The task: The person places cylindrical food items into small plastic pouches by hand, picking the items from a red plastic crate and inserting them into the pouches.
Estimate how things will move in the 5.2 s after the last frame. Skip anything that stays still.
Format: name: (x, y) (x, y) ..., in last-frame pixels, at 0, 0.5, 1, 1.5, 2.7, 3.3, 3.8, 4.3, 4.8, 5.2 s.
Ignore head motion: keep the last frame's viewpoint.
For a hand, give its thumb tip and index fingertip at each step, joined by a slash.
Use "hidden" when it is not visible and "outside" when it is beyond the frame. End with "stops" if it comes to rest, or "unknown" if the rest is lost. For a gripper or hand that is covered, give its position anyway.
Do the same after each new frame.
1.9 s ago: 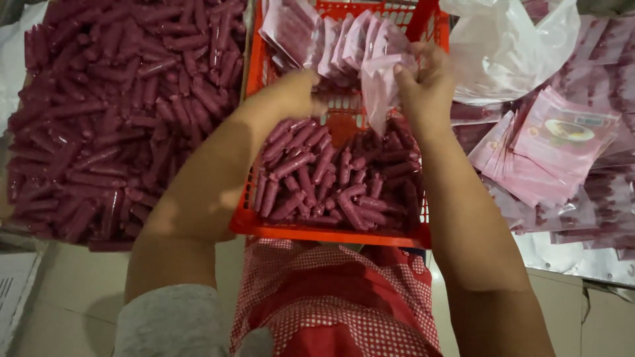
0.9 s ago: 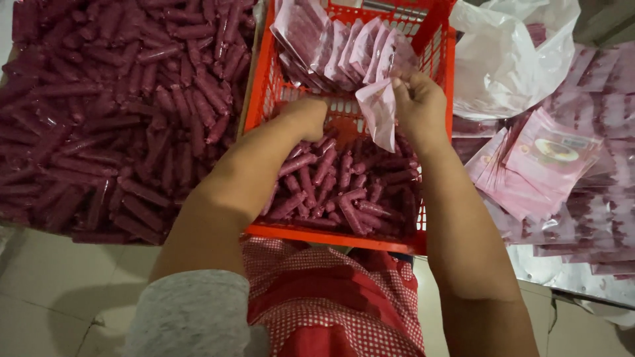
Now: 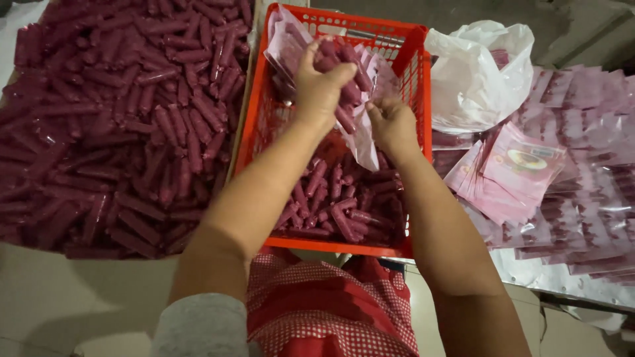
pink plastic pouch: (361, 137) (371, 135) (366, 137) (376, 125) (366, 88) (365, 89) (376, 87) (371, 91) (374, 99) (375, 98)
handful of purple sausages: (342, 77) (364, 90) (354, 103) (376, 128) (363, 95) (361, 95) (373, 97) (365, 98) (372, 101) (374, 101)
left hand: (354, 72)/(333, 42) (374, 98)/(370, 59) (361, 105)/(361, 87) (375, 116)/(374, 110) (345, 75)/(356, 61) (333, 102)/(346, 68) (346, 101)/(358, 72) (351, 97)/(355, 71) (355, 105)/(354, 76) (343, 86)/(337, 48)
right hand: (367, 104)/(366, 113) (379, 94)/(384, 114) (366, 98)/(364, 106) (386, 91)/(382, 98) (371, 94)/(365, 95) (378, 89)/(364, 86) (374, 93)/(372, 80) (386, 85)/(372, 88) (362, 101)/(368, 83) (389, 88)/(380, 82)

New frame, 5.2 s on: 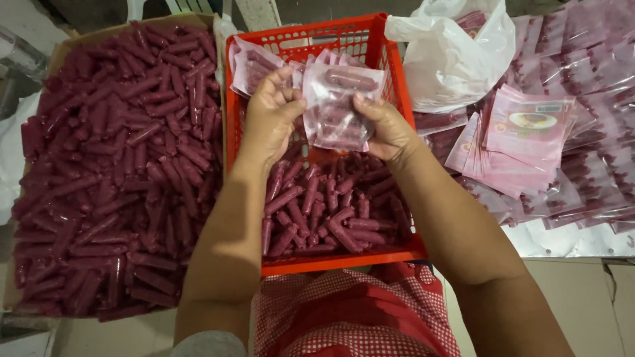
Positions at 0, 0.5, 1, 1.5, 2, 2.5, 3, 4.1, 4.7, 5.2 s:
pink plastic pouch: (340, 106) (337, 110) (348, 93) (347, 96) (347, 94) (345, 97) (351, 38) (282, 83) stops
handful of purple sausages: (340, 109) (337, 118) (346, 101) (345, 104) (346, 101) (342, 106) (346, 43) (283, 86) stops
left hand: (306, 103)/(290, 68) (300, 92)/(292, 80) (319, 119)/(320, 111) (327, 122)/(322, 110) (321, 104)/(312, 92) (338, 96)/(313, 79) (326, 1)/(335, 7) (350, 158)/(345, 152) (343, 173)/(348, 163) (335, 142)/(340, 136)
right hand: (349, 94)/(341, 89) (348, 93)/(338, 98) (369, 78)/(353, 77) (361, 77)/(346, 78) (368, 72)/(345, 80) (358, 78)/(336, 78) (417, 65)/(375, 65) (396, 79)/(397, 71) (519, 161)/(517, 153) (555, 140)/(545, 142)

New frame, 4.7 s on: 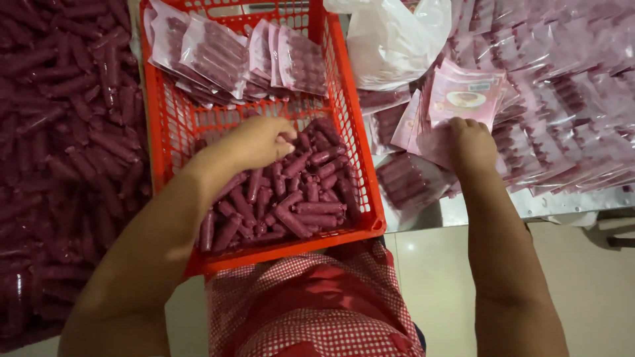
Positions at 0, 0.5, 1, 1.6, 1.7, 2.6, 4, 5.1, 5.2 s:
pink plastic pouch: (464, 101) (465, 95) (265, 80) (277, 91) (283, 92) (297, 94) (296, 103) (285, 95) (286, 94)
handful of purple sausages: hidden hidden hidden hidden hidden hidden (273, 79) (255, 111) (246, 113)
left hand: (291, 154)/(295, 143) (276, 119)/(282, 113) (284, 84)/(272, 77) (260, 158)/(258, 138) (268, 160)/(242, 130) (252, 122)/(263, 99) (287, 93)/(277, 61) (269, 96)/(262, 76) (257, 93)/(252, 79)
right hand: (457, 135)/(455, 128) (487, 114)/(479, 116) (269, 50)/(291, 69) (298, 70)/(297, 75) (311, 76)/(299, 62) (313, 75)/(308, 49) (299, 73)/(295, 85) (299, 64)/(294, 70) (306, 63)/(299, 65)

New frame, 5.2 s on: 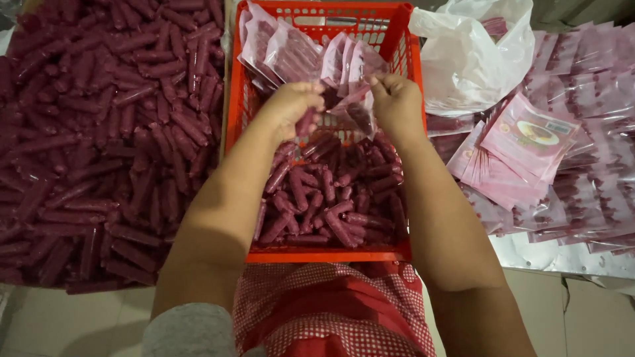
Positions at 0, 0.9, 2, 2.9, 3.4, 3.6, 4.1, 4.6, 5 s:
pink plastic pouch: (357, 109) (360, 111) (354, 110) (344, 84) (343, 92) (344, 90) (348, 87) (367, 76) (360, 14)
handful of purple sausages: (308, 119) (349, 106) (352, 113) (344, 88) (345, 99) (344, 95) (348, 96) (362, 83) (356, 20)
left hand: (324, 102)/(319, 87) (345, 117)/(348, 103) (346, 104)/(359, 92) (327, 95)/(347, 45) (321, 113)/(335, 69) (324, 86)/(335, 55) (320, 56)/(335, 44) (367, 45)/(339, 31) outside
right hand: (376, 81)/(368, 81) (360, 84)/(358, 92) (362, 79)/(354, 68) (350, 93)/(342, 78) (353, 98)/(355, 77) (355, 93)/(351, 79) (366, 81)/(349, 72) (386, 68)/(363, 54) (445, 63)/(412, 64)

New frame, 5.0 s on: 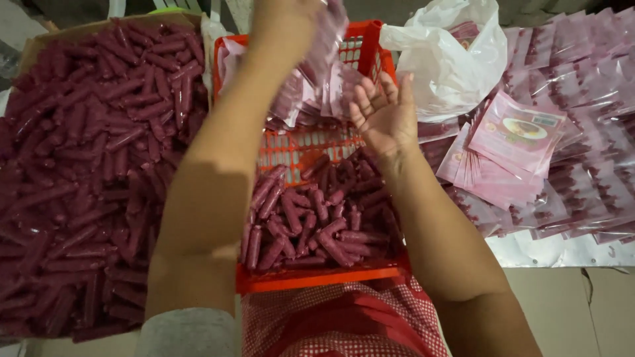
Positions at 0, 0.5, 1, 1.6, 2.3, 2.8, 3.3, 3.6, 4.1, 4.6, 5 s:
pink plastic pouch: (323, 38) (282, 77) (275, 83) stops
pink plastic pouch: (517, 133) (517, 133) (517, 137) (528, 124) (408, 77) (338, 118) (327, 113) (351, 104) (351, 98) (355, 98) (347, 101)
handful of purple sausages: (321, 44) (281, 82) (276, 86) stops
left hand: (315, 3)/(325, 20) (262, 69)/(267, 52) (287, 118)/(295, 104) (313, 137)/(319, 131) (362, 114)/(359, 82) (342, 127)/(332, 108) (306, 105)/(309, 105) (341, 152)/(335, 142) (379, 163)/(373, 159) (373, 150)/(381, 156) (381, 162)/(383, 160)
right hand: (413, 73)/(382, 77) (442, 56)/(442, 56) (486, 159)/(488, 168) (537, 149)/(539, 155) (412, 69)/(417, 69) (329, 102)/(343, 107) (356, 99)/(354, 97) (361, 83)/(358, 82) (365, 83)/(361, 78) (367, 82)/(363, 77) (360, 84)/(355, 78)

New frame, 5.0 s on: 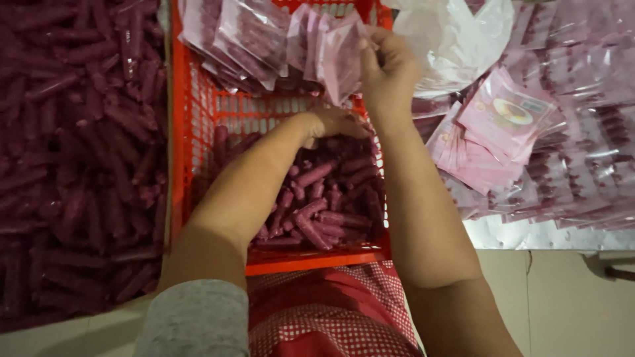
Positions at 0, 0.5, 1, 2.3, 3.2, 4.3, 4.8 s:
pink plastic pouch: (342, 58) (344, 56) (343, 56) (329, 72) (325, 87) (319, 90) (317, 96)
handful of purple sausages: hidden hidden hidden (295, 84) (292, 109) (315, 104) (313, 109)
left hand: (370, 134)/(372, 131) (371, 141)/(368, 140) (355, 141)/(360, 145) (291, 89)/(293, 70) (310, 112)/(306, 74) (247, 165)/(254, 136) (256, 160)/(254, 129)
right hand: (360, 38)/(354, 29) (360, 34)/(353, 29) (359, 40)/(349, 30) (341, 60)/(336, 41) (326, 65)/(320, 59) (328, 66)/(325, 62) (324, 71)/(319, 71)

